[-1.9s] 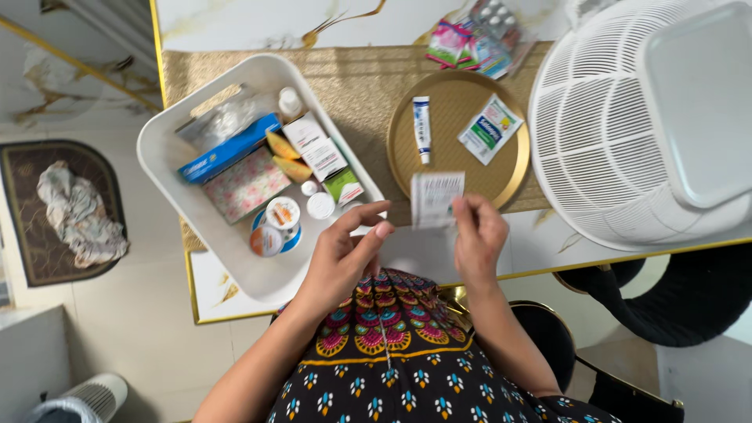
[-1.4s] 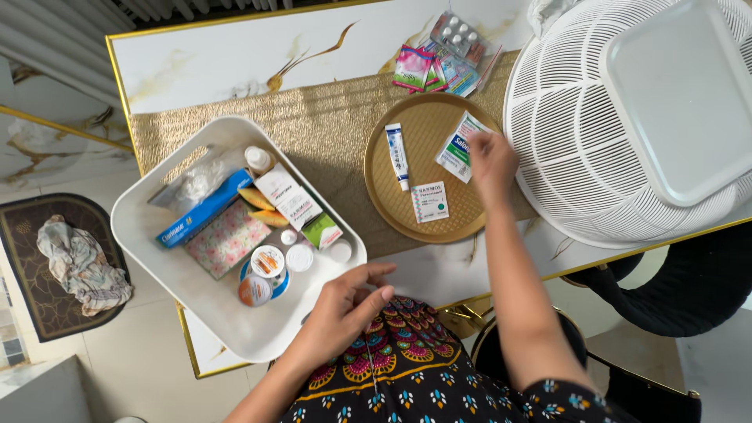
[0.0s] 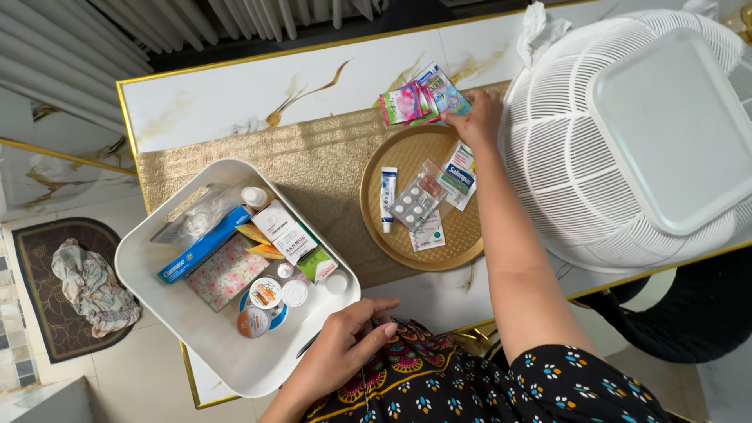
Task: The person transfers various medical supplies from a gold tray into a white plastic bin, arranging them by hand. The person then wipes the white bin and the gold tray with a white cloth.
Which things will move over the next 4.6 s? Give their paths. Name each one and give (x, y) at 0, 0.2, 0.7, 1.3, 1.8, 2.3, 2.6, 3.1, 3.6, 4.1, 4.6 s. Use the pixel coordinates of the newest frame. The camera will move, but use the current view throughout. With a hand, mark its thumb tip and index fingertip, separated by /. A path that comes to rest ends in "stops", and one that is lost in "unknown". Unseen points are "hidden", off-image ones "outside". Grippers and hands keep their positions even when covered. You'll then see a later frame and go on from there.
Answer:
blue ByeBye Fever packet: (443, 93) (447, 83) (385, 258) (338, 318) (410, 245) (392, 250) (388, 246) (399, 245) (404, 244) (414, 237) (405, 244)
pastel pink and blue tube with white cap: (294, 293) (294, 293) (294, 293) (294, 293) (294, 293) (273, 327) (285, 326) (304, 305) (301, 310) (296, 316) (296, 316)
small bottle with wide white cap: (335, 283) (335, 283) (335, 283) (335, 283) (335, 283) (335, 283) (335, 283) (335, 283) (336, 277) (315, 278) (294, 279)
left hand: (393, 328)/(395, 306) (394, 329)/(397, 305) (360, 281)/(357, 255) (297, 315)/(321, 297) (244, 311)/(225, 283) (254, 341)/(244, 330) (271, 343)/(265, 335) (283, 336)/(282, 332) (325, 295)/(334, 272) (281, 310)/(281, 301) (301, 299)/(300, 295)
right hand: (445, 113)/(466, 98) (452, 104)/(469, 99) (394, 285)/(401, 256) (380, 323)/(361, 323) (439, 267)/(427, 268) (422, 270)/(414, 274) (418, 268)/(408, 268) (427, 265)/(419, 267) (433, 266)/(424, 267) (440, 258)/(433, 265) (429, 264)/(422, 262)

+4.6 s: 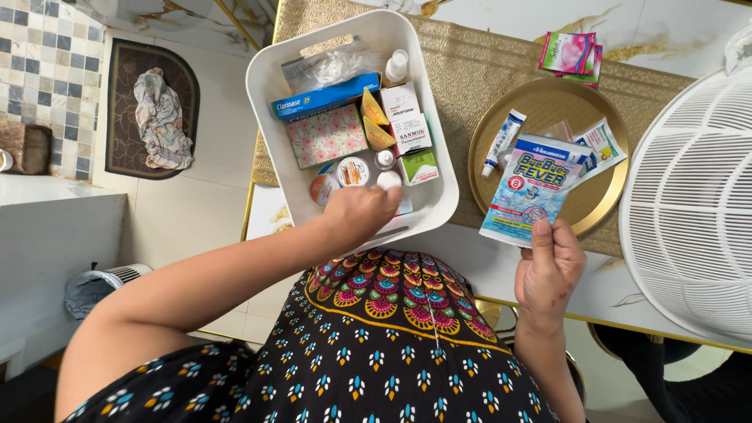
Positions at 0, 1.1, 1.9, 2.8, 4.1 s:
blue ByeBye Fever packet: (535, 192) (478, 199) (410, 198) (332, 138) (332, 130)
white and blue ointment tube: (503, 141) (503, 141) (503, 141) (503, 141) (460, 147)
left hand: (382, 205)/(382, 201) (422, 204)/(422, 205) (383, 172)/(389, 163) (343, 159)/(345, 137) (354, 171)/(374, 173)
right hand: (543, 224)/(534, 219) (500, 229)/(484, 221) (462, 241)/(453, 236) (525, 199)/(524, 193) (522, 191)/(491, 169)

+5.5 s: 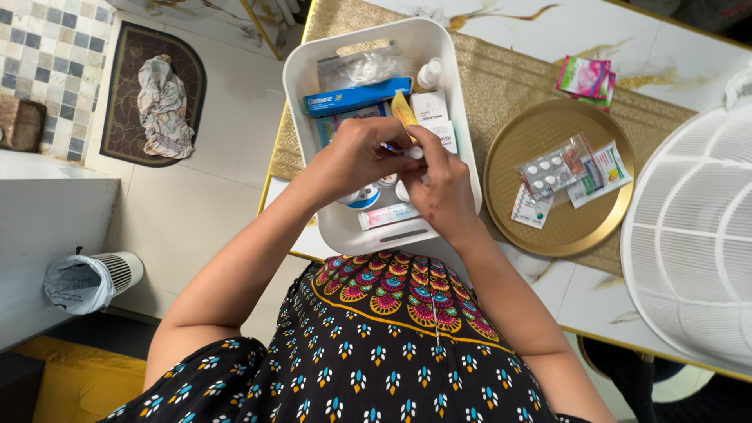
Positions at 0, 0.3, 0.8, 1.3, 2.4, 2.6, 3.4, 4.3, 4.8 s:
pill blister pack in clear bag: (555, 168) (555, 168) (555, 168) (555, 168) (585, 180) (551, 199) hidden (399, 237) (382, 231)
white and blue ointment tube: (399, 149) (411, 154) hidden hidden (402, 166) stops
left hand: (412, 160)/(403, 146) (376, 184)/(381, 171) (354, 208)/(350, 204) (361, 209)/(359, 201) (488, 235)/(497, 208) (519, 225)/(515, 179) (368, 210)/(380, 204) (364, 231)/(363, 231) (511, 237)/(520, 204)
right hand: (406, 166)/(412, 130) (417, 160)/(425, 136) (393, 170)/(400, 157) (395, 171)/(403, 151) (563, 190)/(591, 176) (531, 227)/(555, 189) (490, 197)/(497, 191) (539, 199)/(554, 196) (558, 210)/(550, 215)

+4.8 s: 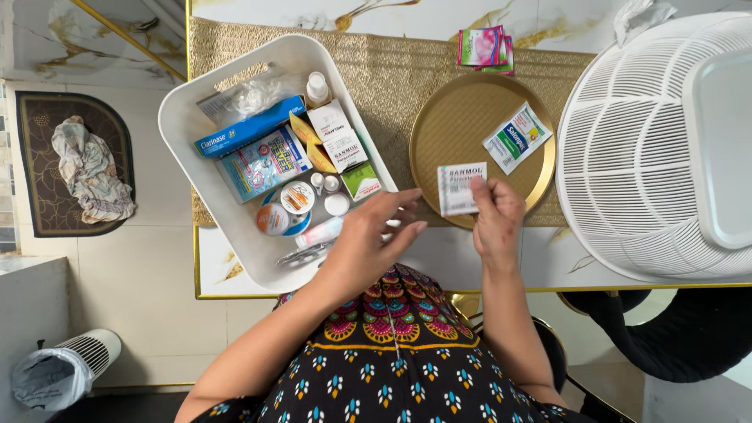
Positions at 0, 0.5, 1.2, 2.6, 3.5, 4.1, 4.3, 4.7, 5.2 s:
white Sanmol paracetamol strip: (462, 189) (428, 224) (417, 237) (299, 215) (257, 158) (262, 163) (262, 163) (271, 156) (286, 177)
left hand: (420, 225)/(420, 190) (395, 221)/(392, 214) (381, 233)/(380, 220) (279, 209)/(297, 199) (282, 186)/(281, 180) (274, 213)/(277, 207) (271, 219)/(273, 208) (275, 180)/(262, 165) (277, 202)/(280, 196)
right hand: (476, 180)/(472, 186) (459, 213)/(435, 219) (448, 227)/(435, 245) (432, 207)/(428, 217) (429, 208)/(425, 216) (432, 208)/(429, 216) (429, 207)/(427, 216) (432, 206)/(430, 214) (439, 204)/(437, 214)

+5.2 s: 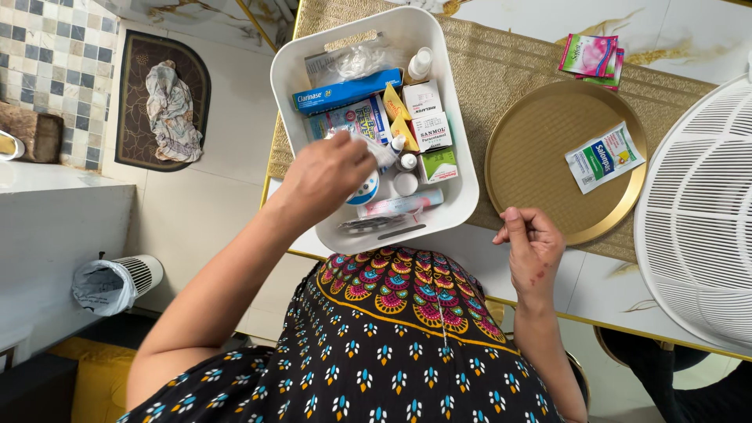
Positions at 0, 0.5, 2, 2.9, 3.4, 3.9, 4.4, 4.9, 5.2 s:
white Sanmol paracetamol strip: (369, 150) (382, 182) (372, 186) stops
bunch of pink and green sachets: (591, 58) (591, 58) (544, 173) (522, 207) (501, 214) (490, 216) (516, 208) (495, 211) (493, 209)
left hand: (356, 172)/(360, 167) (362, 202)/(356, 202) (527, 262)/(532, 234) (502, 222)/(491, 203) (490, 214)/(494, 207) (476, 205)/(485, 204) (499, 199)/(509, 197) (490, 213)/(487, 197) (493, 212)/(491, 197)
right hand: (511, 211)/(505, 220) (511, 207)/(505, 216) (539, 175)/(548, 162) (528, 217)/(527, 214) (519, 209)/(522, 205) (531, 190)/(541, 185) (530, 221)/(537, 225) (528, 204)/(559, 175) (530, 200)/(544, 193)

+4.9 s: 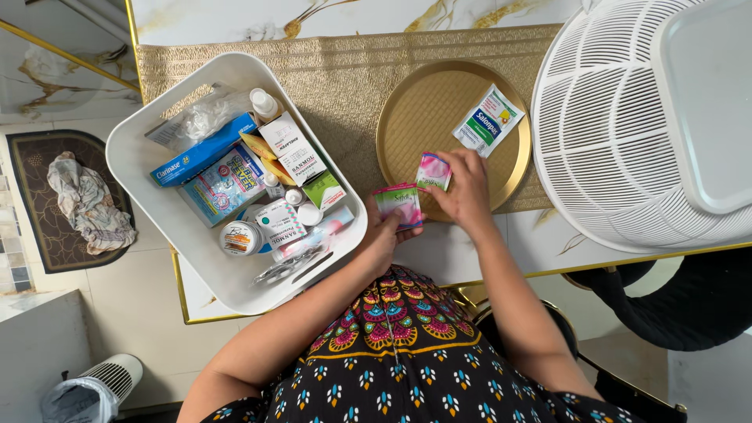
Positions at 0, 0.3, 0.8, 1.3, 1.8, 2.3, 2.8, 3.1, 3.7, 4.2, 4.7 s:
Salonpas packet: (488, 120) (488, 120) (488, 120) (488, 120) (488, 120) (488, 120) (488, 120) (478, 116) (349, 193) (330, 225) (343, 245)
bunch of pink and green sachets: (401, 206) (402, 203) (409, 195) (419, 209) (271, 213) (266, 214) (280, 220) stops
left hand: (398, 209)/(392, 194) (400, 207)/(395, 192) (401, 197)/(399, 179) (404, 217)/(400, 197) (236, 250)/(180, 215) (255, 239)/(252, 228) (267, 234)/(265, 224) (290, 230)/(279, 200) (345, 222)/(330, 185) (289, 227)/(314, 228) (305, 240)/(321, 245)
right hand: (428, 189)/(441, 154) (433, 182)/(443, 171) (434, 203)/(440, 202) (430, 220)/(431, 212) (271, 214)/(276, 203) (283, 219)/(281, 215) (434, 126)/(447, 125) (453, 131)/(488, 145) (390, 200)/(382, 214) (366, 230)/(360, 242) (368, 226)/(352, 235)

